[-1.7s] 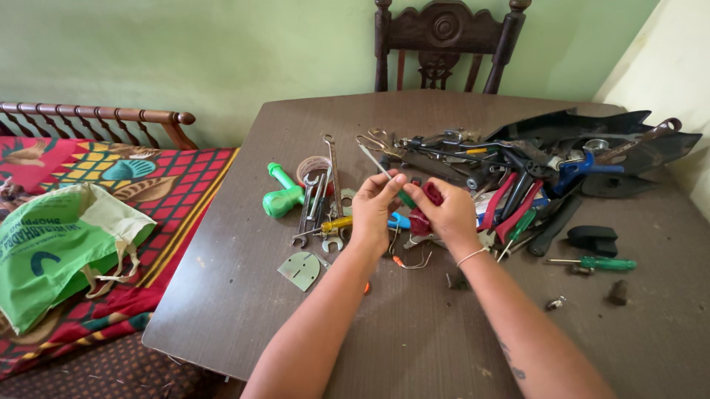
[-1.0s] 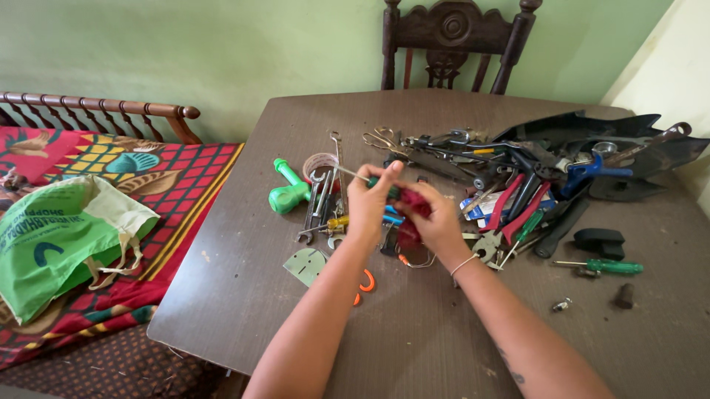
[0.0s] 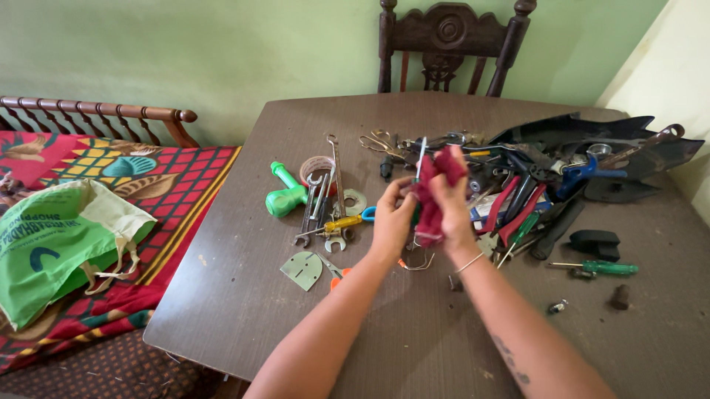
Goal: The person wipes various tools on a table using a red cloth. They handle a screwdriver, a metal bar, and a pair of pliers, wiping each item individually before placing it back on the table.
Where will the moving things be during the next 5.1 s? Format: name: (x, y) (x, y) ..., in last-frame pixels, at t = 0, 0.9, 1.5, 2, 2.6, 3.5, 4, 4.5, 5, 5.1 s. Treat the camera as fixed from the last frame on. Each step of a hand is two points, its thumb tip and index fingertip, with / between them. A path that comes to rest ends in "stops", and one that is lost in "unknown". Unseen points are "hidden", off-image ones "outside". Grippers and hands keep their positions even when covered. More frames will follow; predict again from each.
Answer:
green-handled flathead screwdriver: (416, 183) (436, 188) (454, 198) (433, 195) (438, 193) (440, 209) (416, 186) (395, 179) (439, 194) (445, 197)
red cloth: (434, 192) (448, 182) (475, 184) (447, 194) (449, 196) (453, 195) (425, 189) (407, 182) (450, 195) (456, 200)
left hand: (416, 190)/(417, 177) (439, 215)/(432, 172) (446, 204)/(452, 192) (428, 190)/(426, 202) (432, 197)/(429, 201) (438, 201)/(433, 209) (405, 191)/(409, 187) (397, 191)/(395, 175) (438, 207)/(438, 186) (446, 208)/(445, 189)
right hand: (442, 177)/(452, 145) (444, 172)/(458, 139) (484, 163)/(465, 169) (441, 180)/(438, 176) (459, 169)/(436, 185) (467, 169)/(447, 175) (420, 186)/(421, 163) (401, 199)/(396, 170) (451, 173)/(453, 155) (460, 166)/(457, 152)

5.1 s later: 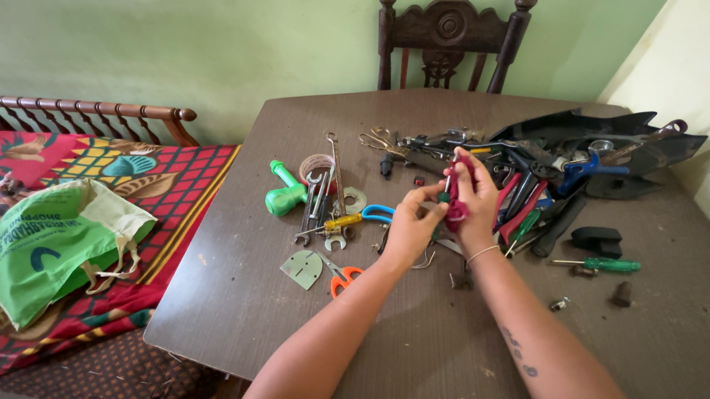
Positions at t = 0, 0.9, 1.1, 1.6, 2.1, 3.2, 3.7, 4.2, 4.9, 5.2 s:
green-handled flathead screwdriver: (445, 195) (430, 203) (411, 194) (375, 176) (388, 182) (400, 176) (423, 189) (434, 193) (430, 200) (423, 191)
red cloth: (456, 198) (444, 210) (419, 205) (384, 197) (392, 197) (425, 204) (433, 206) (437, 213) (441, 210) (433, 207)
left hand: (446, 207)/(445, 187) (429, 185)/(429, 206) (407, 173)/(416, 190) (363, 176)/(379, 172) (377, 170)/(406, 156) (402, 179)/(403, 161) (424, 198)/(421, 181) (435, 197)/(425, 201) (425, 197)/(424, 205) (418, 193)/(419, 197)
right hand: (460, 164)/(456, 150) (445, 167)/(437, 175) (419, 181)/(415, 173) (384, 225)/(376, 187) (388, 235)/(387, 179) (440, 189)/(443, 181) (428, 184)/(429, 173) (450, 177)/(439, 195) (452, 171)/(445, 174) (432, 178)/(430, 165)

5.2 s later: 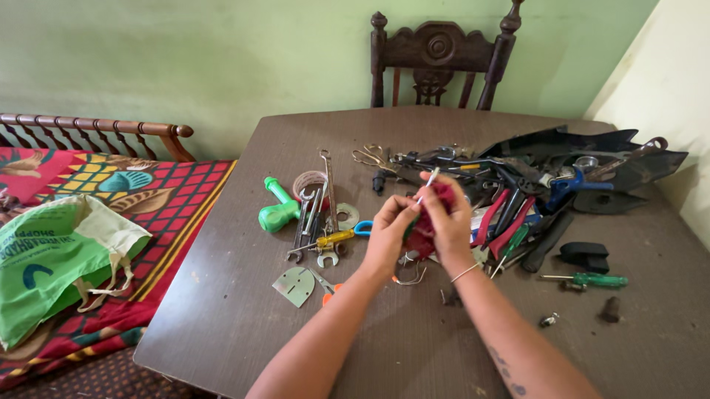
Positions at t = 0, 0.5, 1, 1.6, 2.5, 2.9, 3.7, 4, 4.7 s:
green-handled flathead screwdriver: (417, 205) (432, 199) (411, 193) (439, 217) (415, 208) (432, 216) (426, 212) (413, 208) (420, 207)
red cloth: (427, 221) (443, 207) (409, 202) (465, 193) (426, 210) (456, 196) (445, 202) (427, 210) (446, 207)
left hand: (413, 207)/(414, 210) (428, 214)/(434, 200) (401, 207)/(410, 187) (439, 230)/(440, 206) (397, 198)/(414, 208) (408, 202)/(434, 208) (388, 197)/(428, 207) (368, 192)/(408, 204) (371, 192)/(413, 206)
right hand: (426, 192)/(424, 180) (443, 188)/(450, 173) (412, 218)/(399, 190) (464, 193)/(477, 163) (413, 200)/(419, 191) (445, 184)/(451, 174) (435, 188)/(450, 185) (414, 203)/(427, 196) (441, 189)/(452, 188)

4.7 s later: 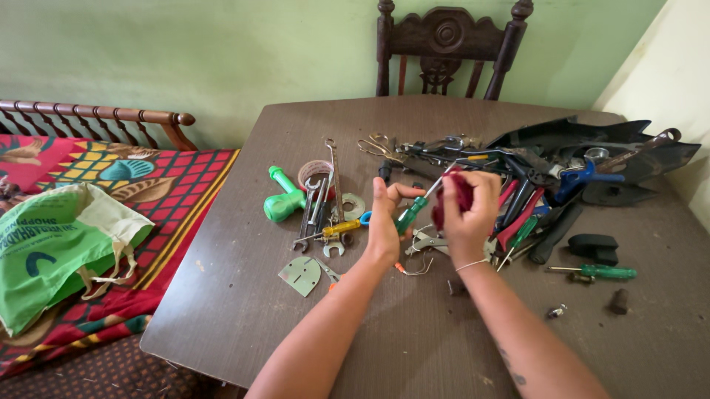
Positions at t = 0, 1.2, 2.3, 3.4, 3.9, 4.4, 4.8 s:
green-handled flathead screwdriver: (424, 198) (404, 188) (433, 196) (425, 203) (446, 204) (465, 213) (424, 195)
red cloth: (451, 198) (399, 225) (453, 200) (444, 217) (453, 215) (472, 213) (436, 201)
left hand: (374, 183)/(417, 197) (345, 177)/(397, 184) (424, 202)/(433, 194) (417, 194)/(420, 209) (449, 221)/(434, 211) (462, 236)/(451, 218) (427, 215)/(424, 197)
right hand: (447, 180)/(457, 179) (388, 228)/(392, 219) (445, 180)/(467, 151) (429, 202)/(427, 190) (457, 173)/(447, 188) (508, 168)/(468, 197) (436, 183)/(429, 177)

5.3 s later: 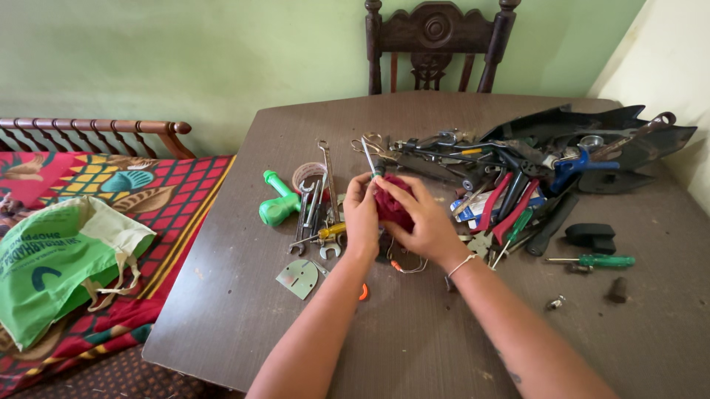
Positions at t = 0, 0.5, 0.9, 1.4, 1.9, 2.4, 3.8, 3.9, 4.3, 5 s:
green-handled flathead screwdriver: (376, 176) (387, 188) (379, 180) (361, 178) (403, 190) (445, 199) (419, 200) (420, 200) (429, 200) (434, 205)
red cloth: (394, 201) (404, 216) (416, 207) (423, 212) (417, 202) (452, 193) (428, 211) (429, 206) (431, 216) (439, 213)
left hand: (372, 180)/(376, 174) (387, 185)/(387, 186) (379, 181)/(380, 182) (359, 181)/(362, 175) (398, 192)/(406, 179) (445, 223)/(442, 189) (412, 193)/(413, 201) (414, 196)/(415, 202) (431, 207)/(420, 205) (437, 220)/(429, 215)
right hand: (383, 226)/(379, 181) (401, 222)/(398, 205) (401, 211)/(413, 198) (418, 207)/(418, 188) (413, 184)/(411, 170) (454, 167)/(450, 161) (421, 185)/(416, 168) (420, 184)/(422, 155) (436, 171)/(438, 149) (438, 177)/(435, 156)

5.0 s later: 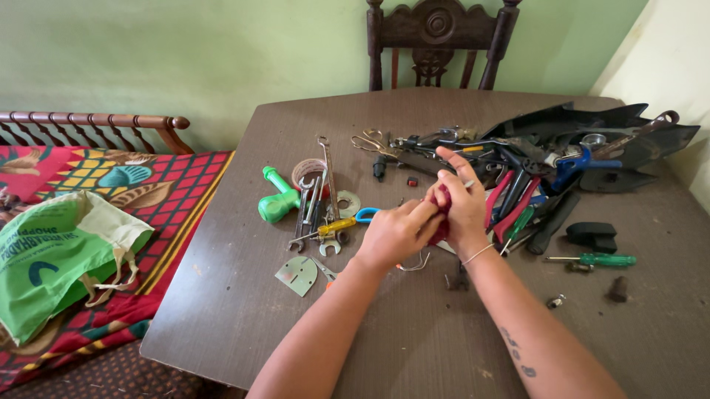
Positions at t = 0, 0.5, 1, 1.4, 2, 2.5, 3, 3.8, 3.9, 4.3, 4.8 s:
green-handled flathead screwdriver: (437, 203) (432, 215) (420, 198) (414, 199) (434, 202) (409, 193) (352, 180) (437, 217) (440, 216) (395, 183) (352, 172)
red cloth: (442, 211) (452, 227) (437, 220) (435, 219) (439, 223) (421, 210) (372, 208) (447, 176) (452, 179) (406, 188) (386, 222)
left hand: (440, 218)/(432, 213) (443, 219)/(435, 218) (410, 195)/(408, 200) (405, 188)/(408, 203) (436, 206)/(422, 209) (411, 191)/(408, 194) (351, 173)/(361, 166) (432, 207)/(444, 188) (438, 210)/(446, 191) (390, 188)/(398, 165) (354, 164)/(351, 147)
right hand: (441, 174)/(438, 153) (446, 182)/(436, 171) (425, 188)/(424, 177) (424, 187)/(423, 182) (461, 165)/(438, 194) (417, 182)/(415, 170) (380, 225)/(364, 185) (445, 175)/(446, 158) (451, 170)/(452, 159) (392, 198)/(406, 171) (379, 231)/(378, 210)

